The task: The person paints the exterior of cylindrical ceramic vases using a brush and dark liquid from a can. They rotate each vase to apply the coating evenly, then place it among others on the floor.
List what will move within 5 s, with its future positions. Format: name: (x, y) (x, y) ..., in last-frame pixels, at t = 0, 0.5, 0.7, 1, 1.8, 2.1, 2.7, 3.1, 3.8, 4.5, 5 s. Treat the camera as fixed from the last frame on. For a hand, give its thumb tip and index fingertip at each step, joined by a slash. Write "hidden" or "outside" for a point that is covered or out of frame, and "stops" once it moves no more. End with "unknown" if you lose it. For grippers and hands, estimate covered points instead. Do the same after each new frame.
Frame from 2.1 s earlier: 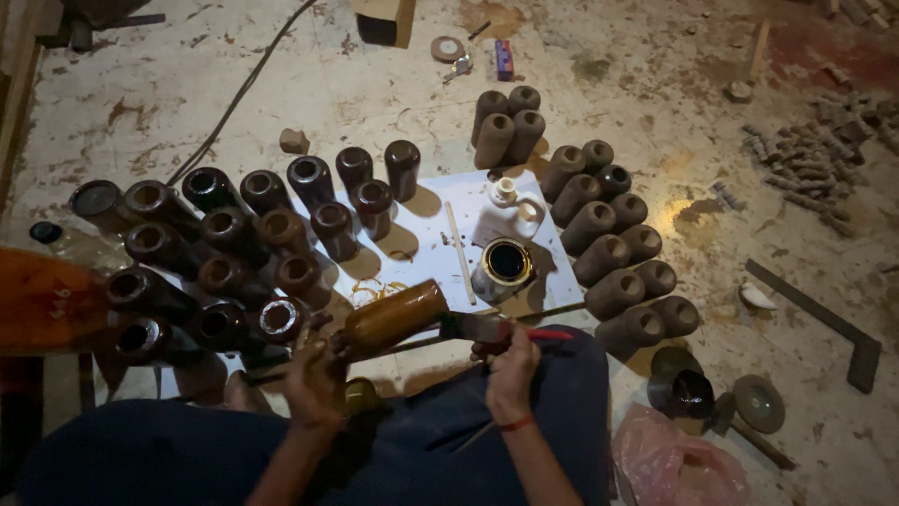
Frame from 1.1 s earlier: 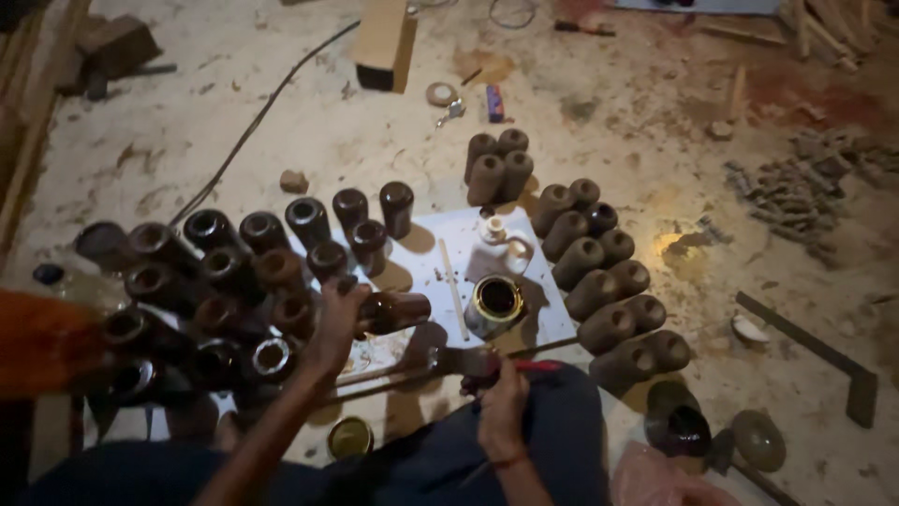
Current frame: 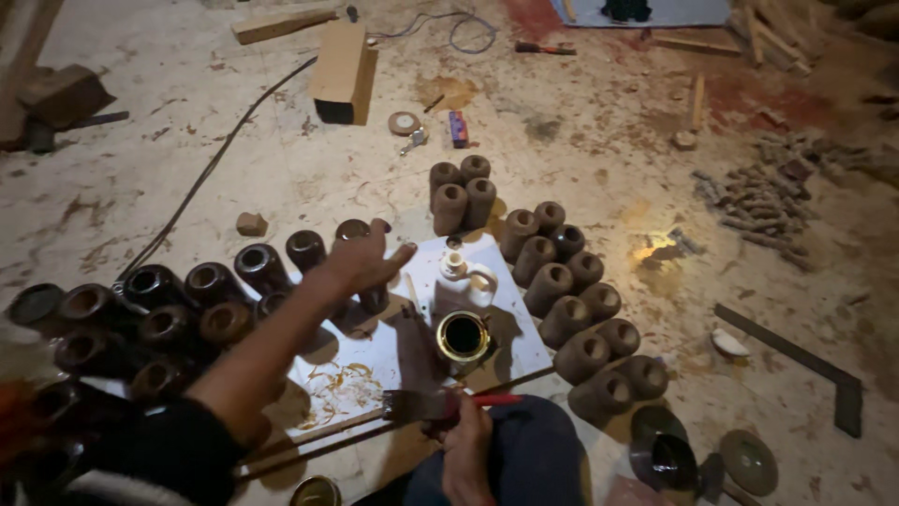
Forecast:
brown cylindrical vase: (448, 208) (448, 208) (448, 208) (448, 208) (417, 193) (265, 262) (346, 433) (367, 446) (385, 436) (370, 416) (369, 414)
red-handled paintbrush: (447, 403) (443, 406) (437, 408) (416, 420) (441, 388) (448, 379) (535, 305) (515, 313) (497, 343) (471, 420) (468, 368)
left hand: (413, 250)/(380, 231) (389, 276)/(410, 288) (364, 258)/(383, 263) (405, 235)/(399, 216) (416, 192)/(409, 167) (328, 289)/(330, 277) (314, 406)/(349, 402) (336, 420)/(361, 409) (372, 440)/(359, 411) (388, 432)/(334, 392) (390, 425)/(333, 389)
right hand: (465, 394)/(444, 396) (454, 388)/(430, 394) (446, 396)/(430, 399) (433, 400)/(417, 406) (466, 371)/(453, 378) (492, 352)/(480, 357) (518, 303)/(525, 309) (499, 313)/(509, 313) (505, 340)/(490, 342) (425, 388)/(434, 410) (444, 371)/(440, 376)

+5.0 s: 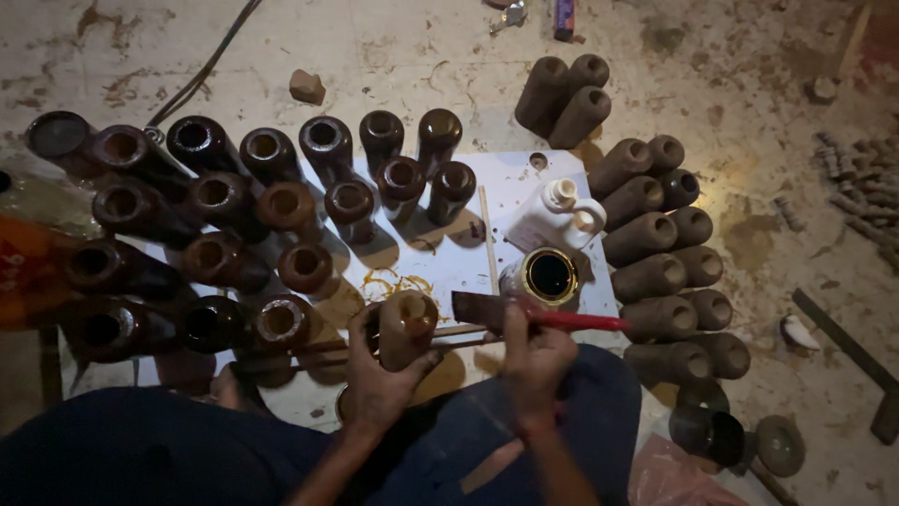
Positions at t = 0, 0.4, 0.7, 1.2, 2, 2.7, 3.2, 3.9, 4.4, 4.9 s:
brown cylindrical vase: (405, 329) (410, 327) (409, 331) (420, 331) (423, 338) (419, 335) (431, 351) (414, 354) (401, 353) (411, 352)
red-handled paintbrush: (534, 316) (522, 335) (509, 366) (502, 372) (514, 358) (528, 396) (541, 315) (533, 317) (500, 388) (537, 396)
left hand: (438, 353)/(381, 304) (440, 354)/(384, 308) (430, 354)/(379, 308) (432, 360)/(402, 310) (419, 365)/(416, 314) (435, 371)/(400, 309) (418, 355)/(425, 332) (421, 369)/(397, 330) (435, 379)/(399, 317) (437, 381)/(405, 316)
right hand: (507, 314)/(500, 317) (493, 320)/(495, 313) (460, 350)/(466, 346) (469, 353)/(466, 336) (495, 360)/(480, 336) (497, 392)/(478, 379) (541, 306)/(519, 317) (536, 305)/(515, 315) (500, 388)/(484, 362) (523, 389)/(494, 370)

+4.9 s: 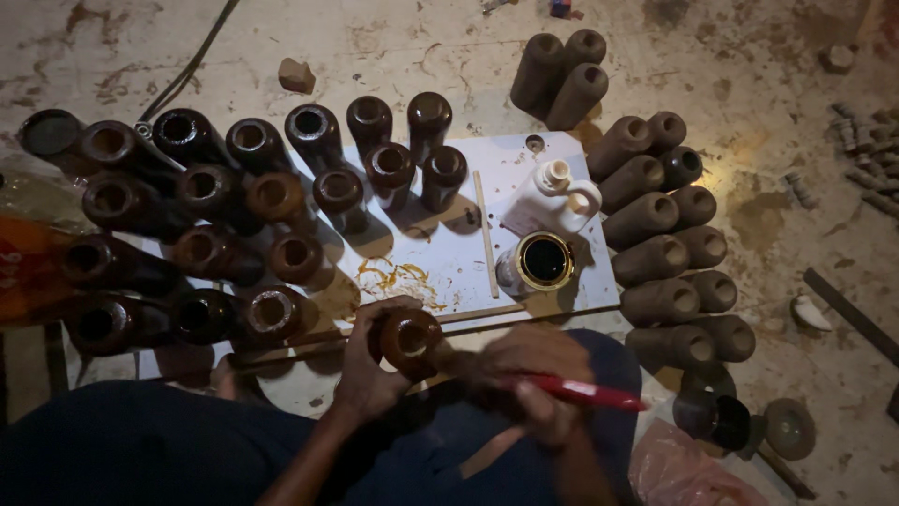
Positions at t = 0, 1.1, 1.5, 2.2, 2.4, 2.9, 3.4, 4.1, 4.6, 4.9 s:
brown cylindrical vase: (409, 340) (419, 330) (406, 317) (383, 293) (390, 297) (388, 288) (399, 308) (387, 324) (396, 316) (397, 317)
red-handled paintbrush: (534, 381) (482, 390) (549, 352) (621, 259) (618, 260) (589, 251) (626, 260) (464, 288) (449, 388) (428, 362)
left hand: (437, 369)/(403, 304) (416, 354)/(397, 312) (432, 343)/(385, 293) (409, 316)/(363, 269) (402, 327)/(357, 280) (429, 329)/(419, 250) (376, 317)/(317, 270) (336, 362)/(328, 338) (346, 359)/(345, 334) (354, 363)/(350, 337)
right hand: (519, 375)/(491, 356) (456, 374)/(445, 355) (533, 333)/(520, 320) (603, 253)/(604, 244) (594, 254)/(597, 245) (576, 249)/(583, 247) (625, 250)/(612, 269) (463, 283)/(459, 283) (422, 369)/(424, 360) (412, 356)/(414, 338)

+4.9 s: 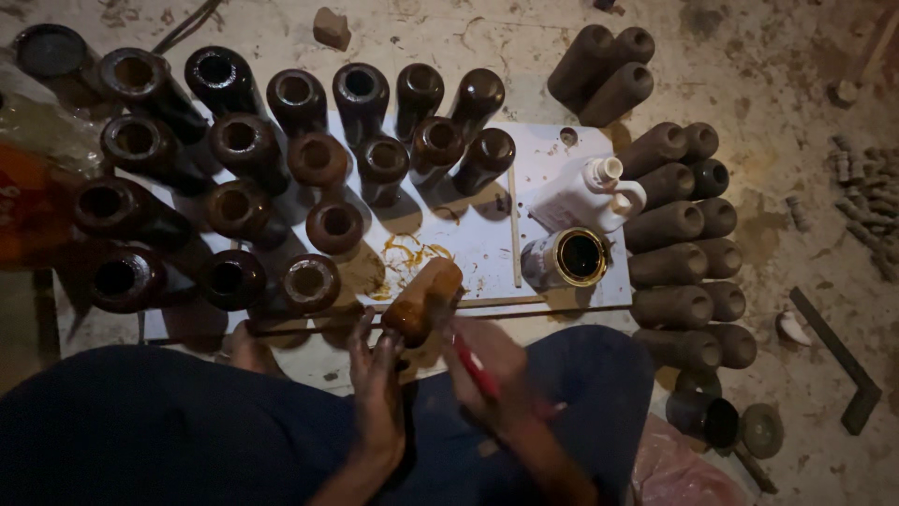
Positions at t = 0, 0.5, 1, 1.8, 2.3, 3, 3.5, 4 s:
brown cylindrical vase: (423, 299) (428, 302) (434, 302) (430, 301) (429, 299) (441, 302) (439, 300) (432, 290)
red-handled paintbrush: (464, 349) (517, 293) (516, 300) (518, 269) (533, 273) (521, 273) (524, 264) (504, 344)
left hand: (380, 342)/(371, 314) (398, 346)/(372, 319) (420, 349)/(389, 312) (405, 338)/(379, 309) (392, 332)/(374, 310) (409, 338)/(387, 307) (405, 334)/(383, 299) (354, 327)/(368, 304)
right hand: (447, 341)/(450, 324) (488, 297)/(484, 284) (495, 295)/(491, 285) (507, 268)/(499, 280) (512, 270)/(505, 279) (498, 270)/(497, 271) (506, 270)/(501, 279) (473, 333)/(471, 323)

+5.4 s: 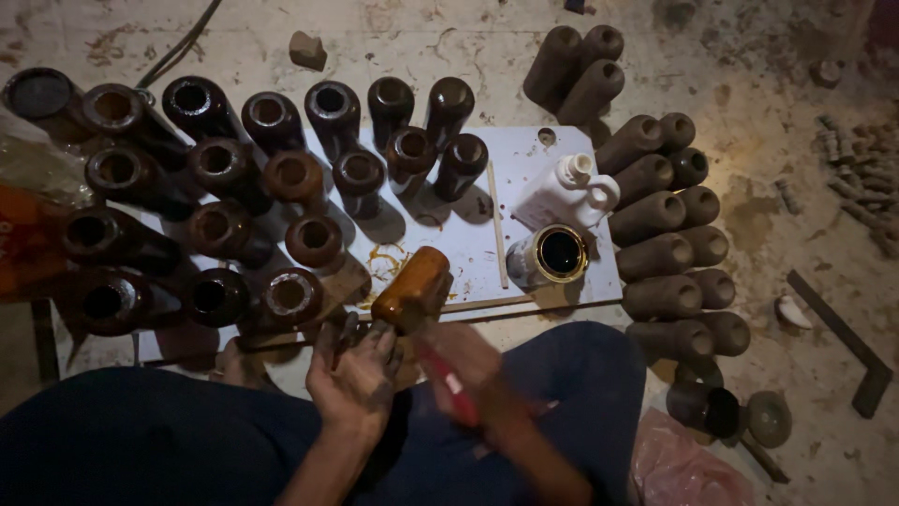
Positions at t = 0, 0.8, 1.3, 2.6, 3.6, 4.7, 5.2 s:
red-handled paintbrush: (438, 365) (448, 356) (467, 359) (629, 259) (638, 267) (507, 306) (485, 297)
left hand: (323, 330)/(353, 317) (335, 334)/(352, 308) (372, 338)/(352, 300) (411, 357)/(387, 308) (427, 368)/(394, 321) (433, 367)/(400, 306) (432, 370)/(406, 314)
right hand: (434, 356)/(435, 339) (437, 339)/(438, 325) (451, 350)/(452, 335) (614, 247)/(606, 254) (627, 260)/(613, 270) (480, 310)/(471, 299) (477, 286)/(467, 277)

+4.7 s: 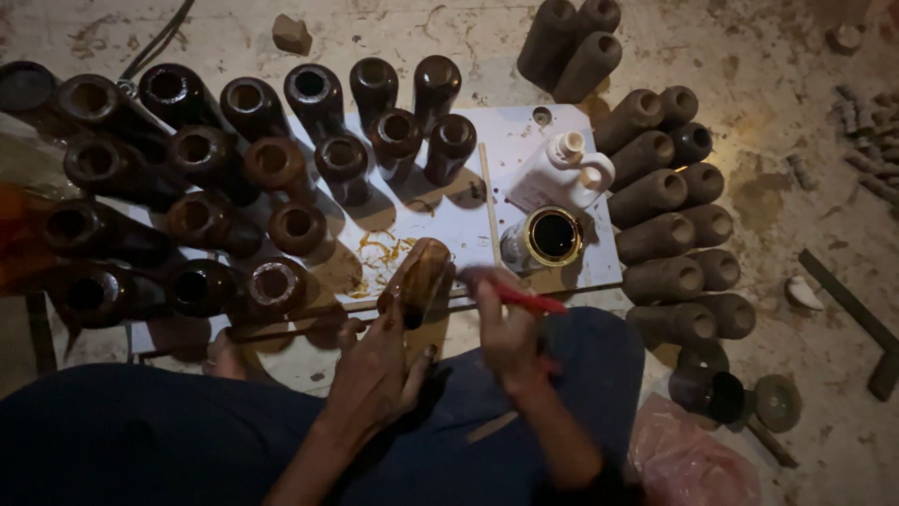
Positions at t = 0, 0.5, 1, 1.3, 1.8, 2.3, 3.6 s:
red-handled paintbrush: (503, 290) (480, 281) (490, 273) (500, 270) (495, 266) (481, 286) (491, 284)
left hand: (429, 352)/(394, 292) (429, 355)/(401, 300) (422, 348)/(376, 288) (413, 338)/(358, 277) (418, 340)/(369, 280) (421, 351)/(377, 285) (405, 349)/(361, 279)
right hand: (475, 294)/(467, 284) (471, 270)/(462, 261) (486, 265)/(476, 267) (500, 262)/(484, 270) (480, 270)/(479, 260) (470, 289)/(462, 279) (480, 280)/(462, 280)

